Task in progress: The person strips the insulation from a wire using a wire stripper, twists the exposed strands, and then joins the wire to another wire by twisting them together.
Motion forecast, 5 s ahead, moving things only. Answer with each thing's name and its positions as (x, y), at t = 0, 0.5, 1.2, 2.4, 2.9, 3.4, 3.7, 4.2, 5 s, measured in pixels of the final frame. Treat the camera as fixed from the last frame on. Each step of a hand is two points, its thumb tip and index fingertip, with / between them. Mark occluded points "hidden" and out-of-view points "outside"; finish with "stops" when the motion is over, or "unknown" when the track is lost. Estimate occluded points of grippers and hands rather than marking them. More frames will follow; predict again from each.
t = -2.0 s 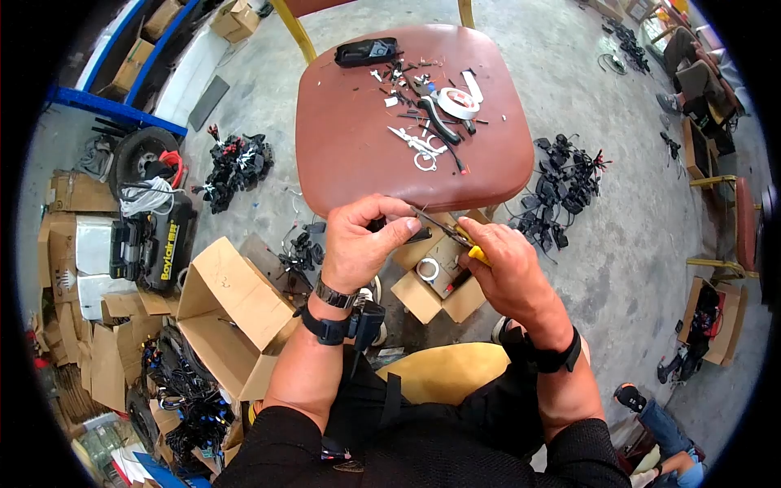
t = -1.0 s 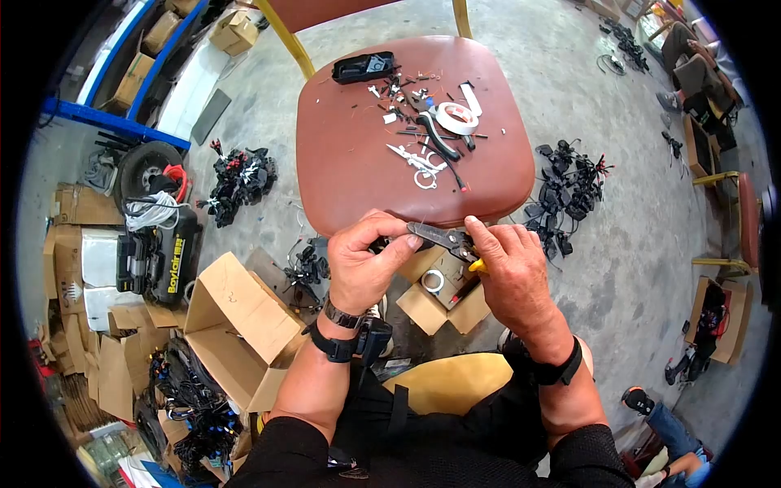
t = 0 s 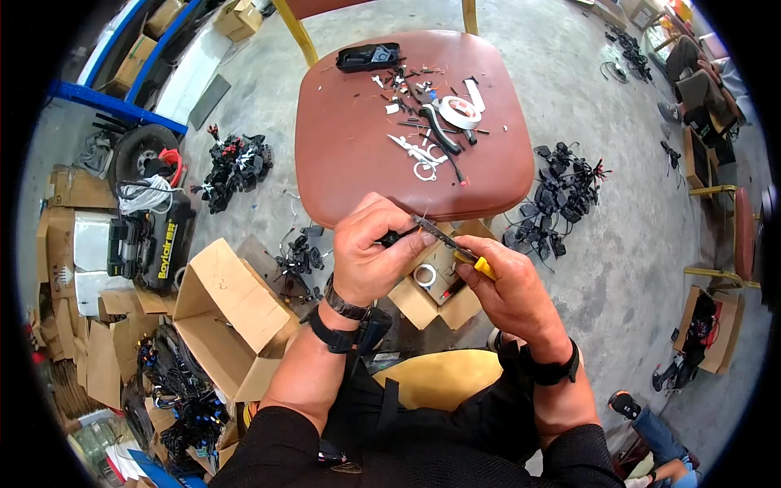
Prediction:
yellow-handled wire stripper: (461, 250) (457, 246) (478, 216) (501, 173) (474, 210) (468, 231) (466, 236) stops
black plastic component with wire leads: (389, 238) (385, 234) (404, 221) (436, 211) (432, 215) (428, 226) (427, 235) (429, 242) (428, 244)
left hand: (429, 240)/(412, 232) (426, 227)/(409, 227) (426, 211)/(418, 215) (427, 186)/(437, 179) (422, 193)/(423, 182) (417, 208)/(420, 198) (417, 216)/(423, 205) (426, 222)/(428, 213) (423, 221)/(424, 210)
right hand: (462, 272)/(460, 241) (454, 273)/(455, 242) (467, 244)/(460, 226) (502, 201)/(485, 184) (478, 240)/(468, 222) (474, 258)/(469, 229) stops

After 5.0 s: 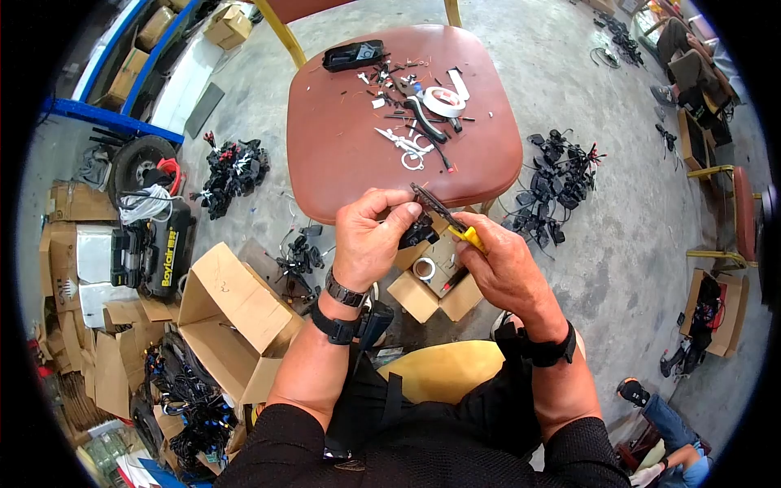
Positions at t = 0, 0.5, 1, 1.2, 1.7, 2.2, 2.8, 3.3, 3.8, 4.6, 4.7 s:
yellow-handled wire stripper: (451, 222) (453, 222) (453, 221) (455, 221) (455, 225) (455, 224) (453, 217) (508, 148) (481, 150) stops
black plastic component with wire leads: (417, 231) (418, 233) (419, 231) (419, 231) (418, 233) (417, 233) (425, 224) (419, 200) (427, 200) (451, 257) (455, 269)
left hand: (411, 208)/(412, 198) (416, 210)/(416, 202) (417, 210)/(418, 202) (418, 209)/(417, 202) (416, 209)/(415, 204) (417, 208)/(416, 205) (424, 198)/(411, 205) (415, 171)/(411, 175) (424, 166)/(425, 171) (455, 230)/(452, 234) (458, 241)/(453, 244)
right hand: (462, 248)/(458, 219) (461, 251)/(458, 220) (463, 248)/(459, 218) (461, 249)/(457, 218) (461, 248)/(457, 220) (463, 249)/(458, 221) (458, 239)/(454, 213) (499, 160)/(497, 157) (490, 155)/(491, 129) (468, 223)/(461, 184) (469, 231)/(464, 194)

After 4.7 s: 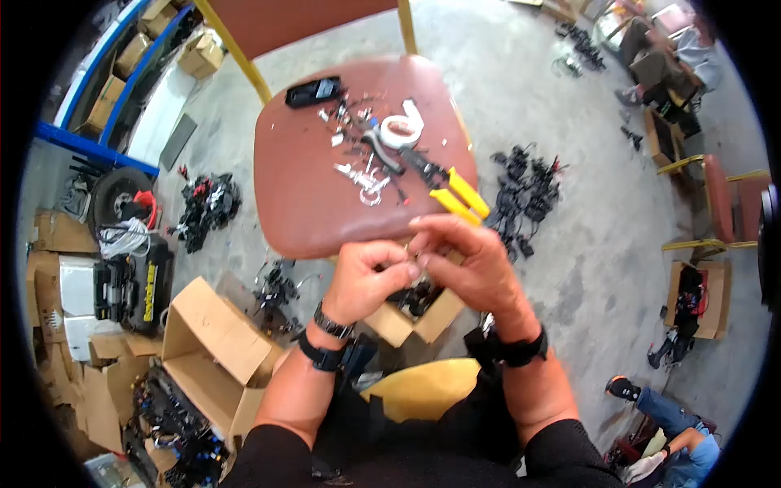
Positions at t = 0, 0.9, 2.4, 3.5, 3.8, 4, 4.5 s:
left hand: (414, 270)/(410, 272) (412, 305)/(411, 299) (413, 279)/(406, 278) (429, 284)/(424, 283) (427, 284)/(428, 279) (420, 276)/(414, 279) (411, 272)/(405, 265)
right hand: (421, 261)/(414, 227) (422, 291)/(417, 274) (424, 270)/(413, 259) (438, 268)/(423, 255) (440, 273)/(430, 258) (442, 263)/(437, 252) (429, 268)/(426, 238)

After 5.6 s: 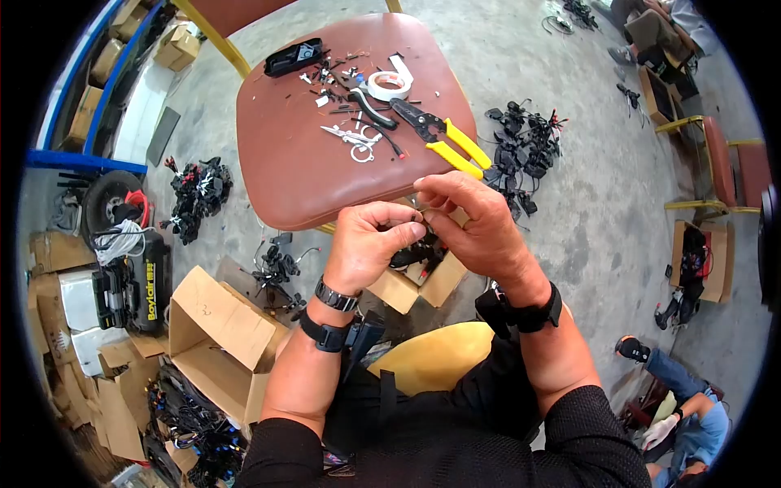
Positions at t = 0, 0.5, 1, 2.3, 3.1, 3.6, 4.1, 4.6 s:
black plastic component with wire leads: (415, 254) (424, 246) (415, 238) (428, 245) (420, 262) (421, 263) (423, 257) (412, 262)
left hand: (419, 227)/(420, 217) (423, 243)/(426, 233) (414, 242)/(416, 231) (420, 238)/(419, 227) (426, 246)/(424, 239) (424, 245)/(431, 235) (423, 250)/(425, 239) (423, 230)/(421, 221)
right hand: (435, 210)/(425, 186) (433, 221)/(426, 204) (458, 195)/(452, 178) (439, 213)/(431, 208) (434, 228)/(422, 202) (434, 227)/(428, 209) (436, 233)/(432, 223) (433, 213)/(428, 207)

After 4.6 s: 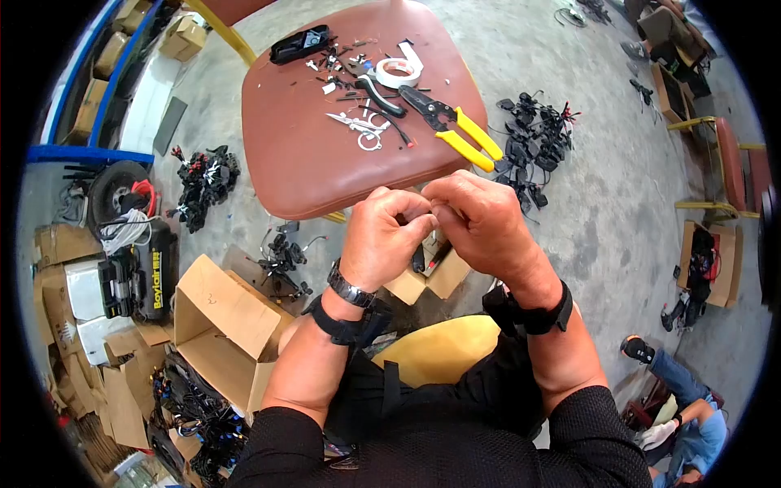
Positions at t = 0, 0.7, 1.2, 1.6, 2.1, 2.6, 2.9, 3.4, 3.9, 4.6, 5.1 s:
black plastic component with wire leads: (419, 255) (433, 228) (419, 246) (424, 249) (431, 240) (389, 250) (348, 205) (333, 170) (360, 190) (373, 227) (389, 244)
short black wire with red connector: (403, 133) (403, 133) (403, 133) (403, 133) (403, 133) (403, 133) (401, 135) (407, 128) (385, 173) (395, 209) (421, 204)
left hand: (431, 222)/(429, 212) (428, 223)/(425, 209) (421, 214)/(415, 210) (428, 219)/(423, 214) (428, 226)/(425, 214) (412, 223)/(401, 214) (350, 162)/(349, 165) (330, 137)/(332, 137) (356, 149)/(356, 143) (375, 180)/(372, 174) (409, 200)/(405, 193)
right hand: (441, 205)/(436, 199) (442, 201)/(437, 184) (464, 191)/(461, 164) (441, 209)/(440, 191) (440, 208)/(436, 185) (453, 150)/(450, 131) (410, 148)/(405, 126) (412, 138)/(408, 112) (395, 192)/(392, 178) (406, 228)/(398, 219) (421, 195)/(412, 186)

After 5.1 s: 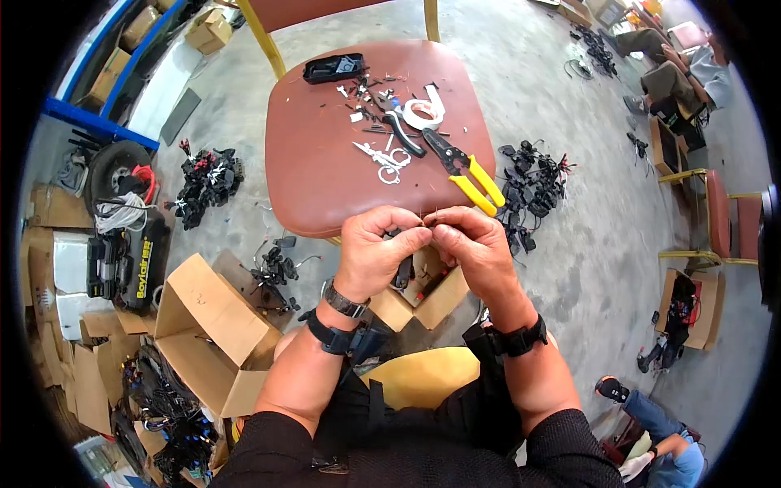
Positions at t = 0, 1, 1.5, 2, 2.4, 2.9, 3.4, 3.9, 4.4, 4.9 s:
black plastic component with wire leads: (402, 271) (414, 266) (414, 248) (426, 255) (417, 257) stops
short black wire with red connector: (431, 239) (431, 260) (437, 262) (446, 265) (442, 234) (442, 267) (442, 273) (444, 273) (443, 274) (439, 266)
left hand: (424, 235)/(421, 228) (427, 235)/(430, 225) (422, 234)/(426, 227) (426, 233)/(430, 228) (419, 230)/(423, 225) (425, 230)/(433, 222) (425, 231)/(431, 226) (426, 233)/(434, 228) (429, 233)/(432, 233) (425, 245)/(428, 244)
right hand: (436, 231)/(428, 222) (438, 229)/(441, 230) (445, 230)/(447, 233) (449, 227)/(449, 227) (446, 231)/(446, 227) (434, 237)/(438, 234) (434, 237)/(437, 233) (434, 236)/(443, 226) stops

